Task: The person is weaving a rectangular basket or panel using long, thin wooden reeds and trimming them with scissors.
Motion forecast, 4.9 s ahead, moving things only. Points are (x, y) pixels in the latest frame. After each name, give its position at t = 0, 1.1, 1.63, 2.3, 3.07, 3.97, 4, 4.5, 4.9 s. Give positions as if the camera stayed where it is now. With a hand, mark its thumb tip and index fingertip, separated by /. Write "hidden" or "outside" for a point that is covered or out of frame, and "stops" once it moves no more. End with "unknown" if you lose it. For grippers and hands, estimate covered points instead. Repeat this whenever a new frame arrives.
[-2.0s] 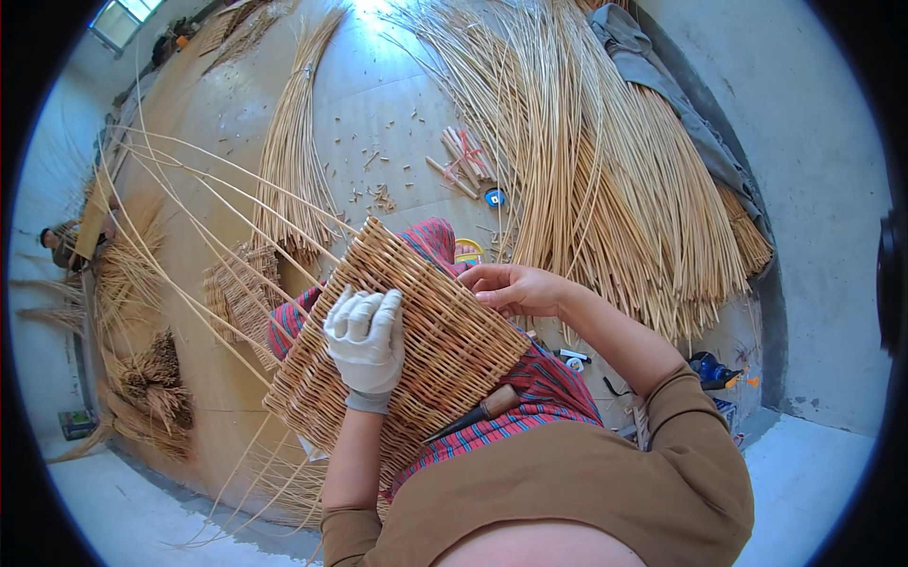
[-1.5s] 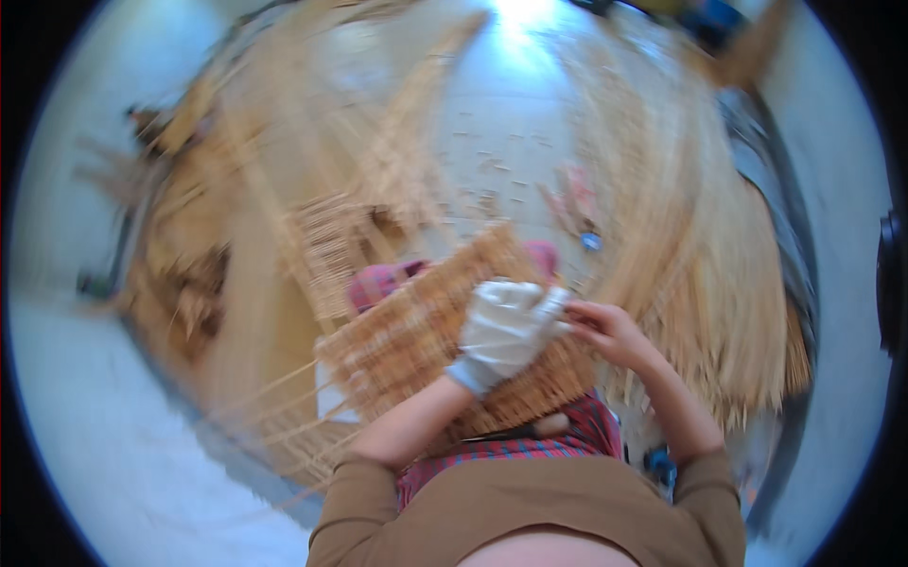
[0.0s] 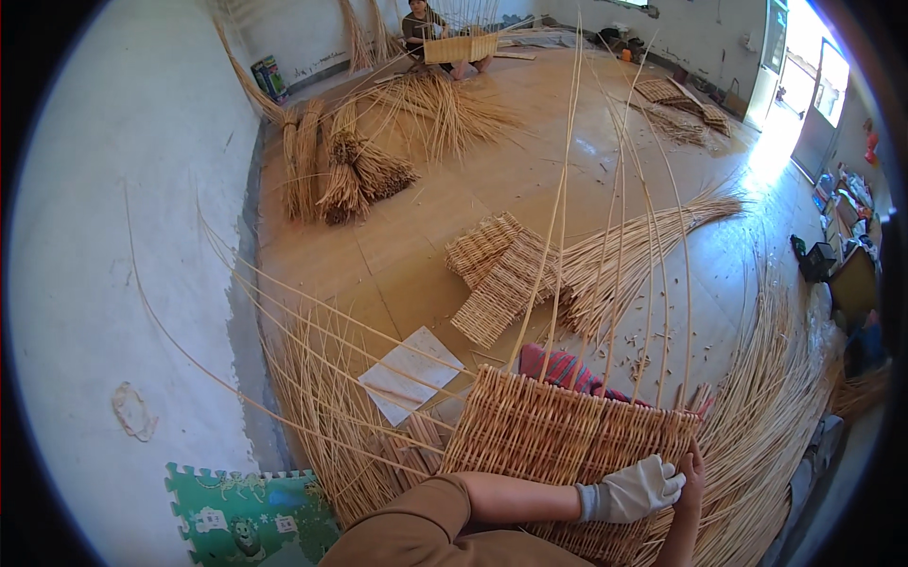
rectangular woven reed panel: (565, 465) (561, 467) (598, 454) (596, 456) (570, 460) (586, 451) (585, 455) (566, 469) (585, 464)
left hand: (659, 503)/(676, 488) (652, 508)/(669, 493) (657, 500)/(669, 493) (657, 496)/(672, 485) (658, 501)/(673, 489) (638, 405)/(643, 377) (627, 398)/(624, 366) (605, 391)/(595, 374) (614, 385)/(601, 371)
right hand: (690, 451)/(685, 432) (685, 454)/(687, 438) (687, 444)/(696, 425) (675, 444)/(674, 432) (693, 450)/(706, 432) (595, 520)/(595, 515) (584, 518)/(584, 515) (604, 539)/(617, 540) (654, 531)/(655, 532)

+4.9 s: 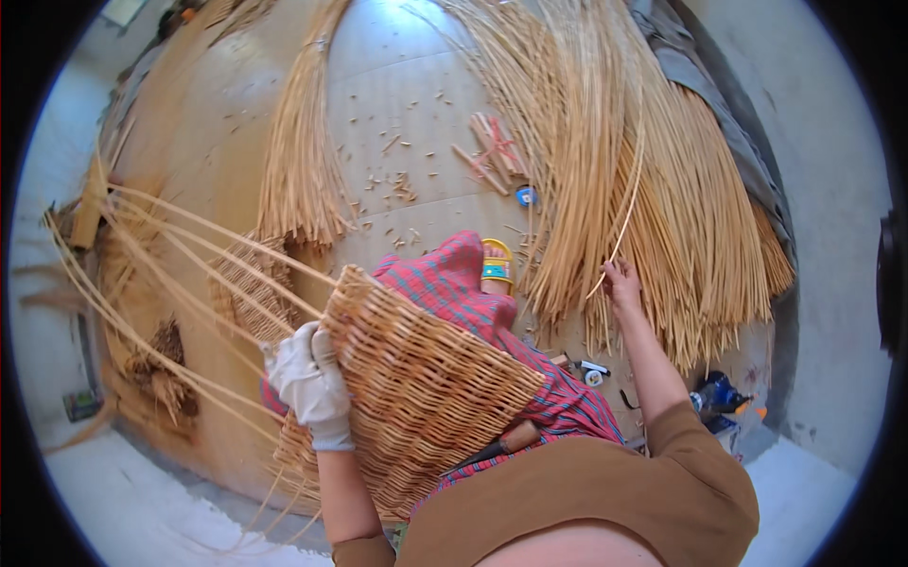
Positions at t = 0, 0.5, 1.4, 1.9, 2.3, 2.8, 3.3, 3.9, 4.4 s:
long thin reed: (633, 191) (545, 109) (490, 99) (452, 115) (446, 113) (465, 148) (476, 124) (444, 107) (442, 110)
long thin reed: hidden hidden hidden hidden hidden (625, 164) (578, 114) (503, 132) (504, 140)
left hand: (320, 332)/(312, 326) (349, 318)/(344, 321) (345, 318)/(343, 321) (322, 326)/(332, 323) (314, 329)/(322, 321) (330, 317)/(333, 312) (334, 324)/(334, 319) (317, 330)/(327, 321) (326, 328)/(324, 316)
right hand: (605, 261)/(608, 258) (471, 203)/(472, 193) (415, 236)/(419, 226) (489, 265)/(485, 251) (584, 282)/(594, 284) (545, 263)/(545, 249) (496, 216)/(496, 209) (449, 283)/(440, 273) (586, 278)/(596, 274)

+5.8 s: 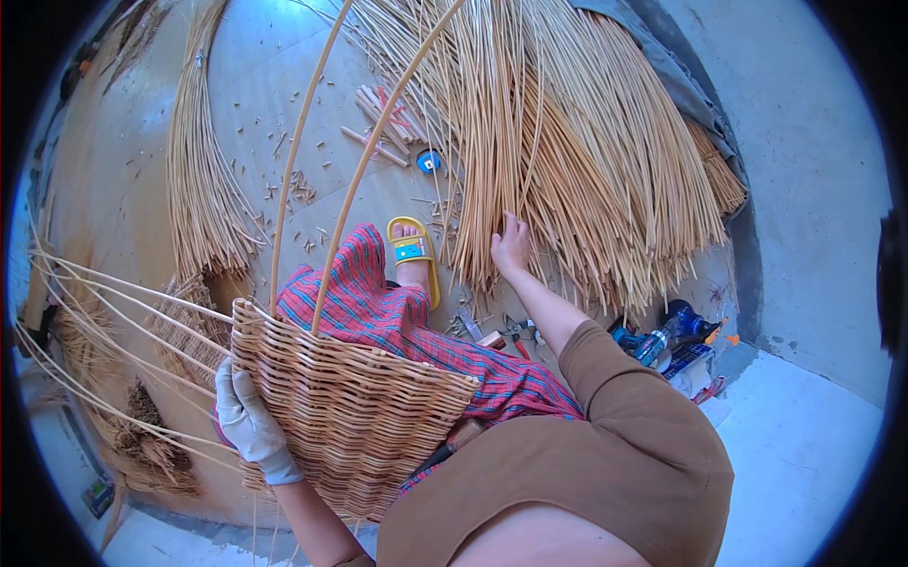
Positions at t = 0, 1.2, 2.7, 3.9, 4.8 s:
rectangular woven reed panel: (348, 411) (348, 407) (317, 414) stops
long thin reed: (298, 135) (295, 152) (282, 143) (305, 97) (298, 101)
long thin reed: (372, 142) (361, 155) (351, 125) (381, 82) (367, 119)
long thin reed: hidden hidden (499, 284) (455, 106) (441, 102)
left hand: (238, 372)/(237, 354) (237, 376)/(238, 359) (315, 405)/(271, 386) (318, 402)/(276, 381) (322, 401)/(282, 382)
right hand: (495, 237)/(505, 216) (471, 242)/(481, 241) (388, 440)/(387, 431) (398, 243)/(406, 241) (379, 318)/(385, 312)

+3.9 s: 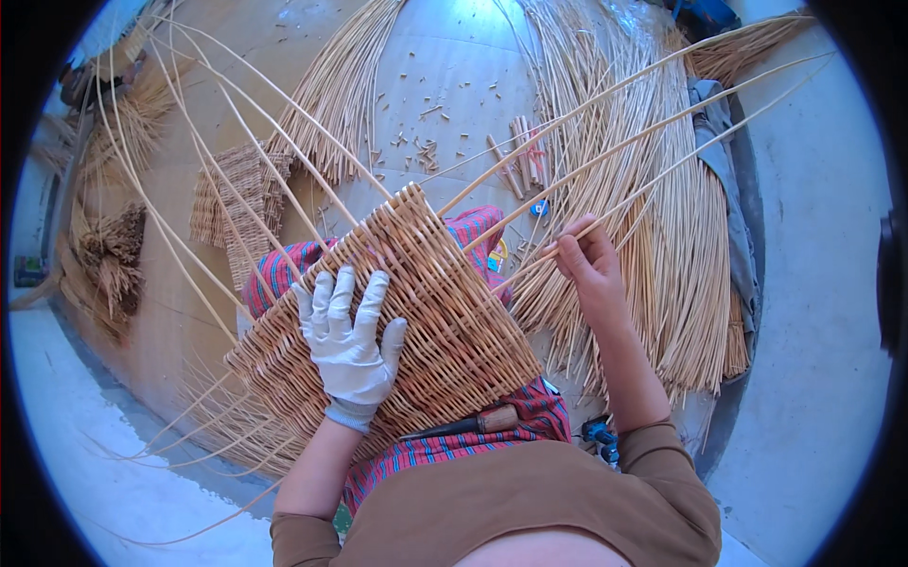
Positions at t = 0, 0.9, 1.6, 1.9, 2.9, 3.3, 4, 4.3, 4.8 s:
rectangular woven reed panel: (386, 326) (381, 327) (394, 349) (390, 349) (385, 347) (394, 345) (356, 346) stops
long thin reed: (582, 106) (580, 106) (492, 64) (460, 63) (473, 66) (472, 84) (541, 74) (578, 57) (590, 52)
long thin reed: (631, 139) (614, 152) (539, 109) (508, 116) (526, 118) (523, 125) (583, 119) (615, 104) (630, 111)
long thin reed: (653, 181) (648, 174) (575, 154) (554, 154) (575, 160) (572, 161) (608, 153) (636, 151) (649, 159)
long thin reed: hidden hidden hidden hidden (587, 173) (588, 167) (642, 260) (690, 355) (689, 342)
left hand: (398, 319)/(376, 277) (402, 321)/(379, 281) (435, 384)/(404, 343) (434, 389)/(403, 348) (429, 389)/(396, 348) (427, 379)/(401, 341) (450, 356)/(433, 314) (455, 347)/(439, 307) (455, 347)/(441, 306)
right hand: (561, 237)/(563, 240) (503, 282)/(507, 282) (507, 272)/(510, 267) (503, 270)/(511, 259) (522, 254)/(532, 250) (524, 270)/(527, 264) (632, 315)/(620, 309) (520, 421)/(544, 409) (563, 351)/(572, 343)

